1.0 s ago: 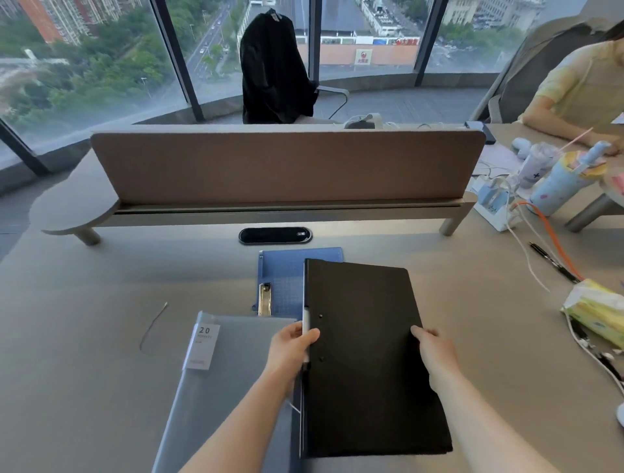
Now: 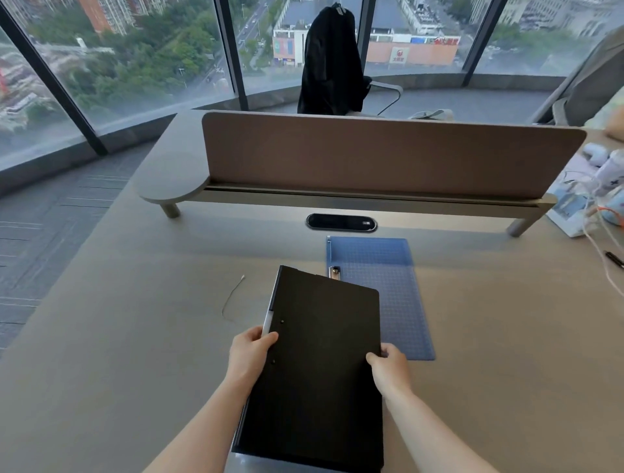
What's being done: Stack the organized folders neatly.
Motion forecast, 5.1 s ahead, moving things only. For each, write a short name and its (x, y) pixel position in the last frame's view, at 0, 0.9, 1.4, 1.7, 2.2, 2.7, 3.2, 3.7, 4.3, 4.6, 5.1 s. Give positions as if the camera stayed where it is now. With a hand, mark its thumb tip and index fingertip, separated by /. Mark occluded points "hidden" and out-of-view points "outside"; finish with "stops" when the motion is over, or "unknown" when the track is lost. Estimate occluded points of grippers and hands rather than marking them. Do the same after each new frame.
black folder: (317, 369) (318, 375) (315, 375) (324, 360) (379, 298) (385, 287) (383, 293) (378, 298) (373, 307) (370, 308) (329, 308)
translucent gray-blue folder: (273, 466) (273, 466) outside (268, 314) (318, 341) (340, 310) (338, 317) (333, 321) (326, 332) (324, 340) hidden
left hand: (275, 335)/(280, 336) (280, 333)/(265, 359) (286, 329)/(272, 354) (295, 319)/(277, 336) (341, 268)/(336, 276) (351, 264)/(348, 269) (351, 265)/(337, 279) (351, 273)/(344, 283) (347, 270)/(327, 289) (341, 270)/(322, 287) (290, 273)/(284, 281)
right hand: (371, 354)/(370, 349) (372, 362)/(373, 363) (366, 357)/(369, 352) (375, 342)/(378, 333) (422, 283)/(420, 273) (422, 274)/(420, 265) (421, 281)/(416, 281) (416, 283)/(420, 286) (415, 289)/(410, 287) (413, 285)/(409, 281) (373, 279)/(368, 266)

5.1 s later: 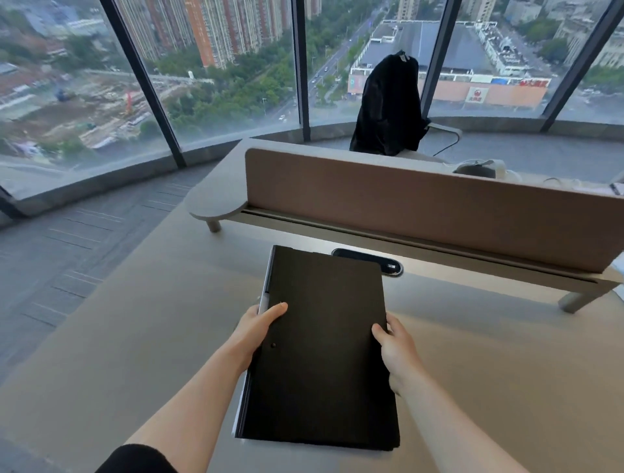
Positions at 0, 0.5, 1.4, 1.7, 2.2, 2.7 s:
black folder: (322, 346) (184, 315) (153, 306) stops
left hand: (288, 304)/(284, 311) (154, 272)/(162, 282) (135, 271)/(141, 283) (136, 275)/(142, 287) (137, 276)/(143, 285) (137, 272)/(137, 273)
right hand: (374, 325)/(372, 311) (241, 302)/(234, 289) (200, 303)/(202, 293) (199, 305)/(202, 296) (203, 305)/(206, 298) (197, 298)/(211, 296)

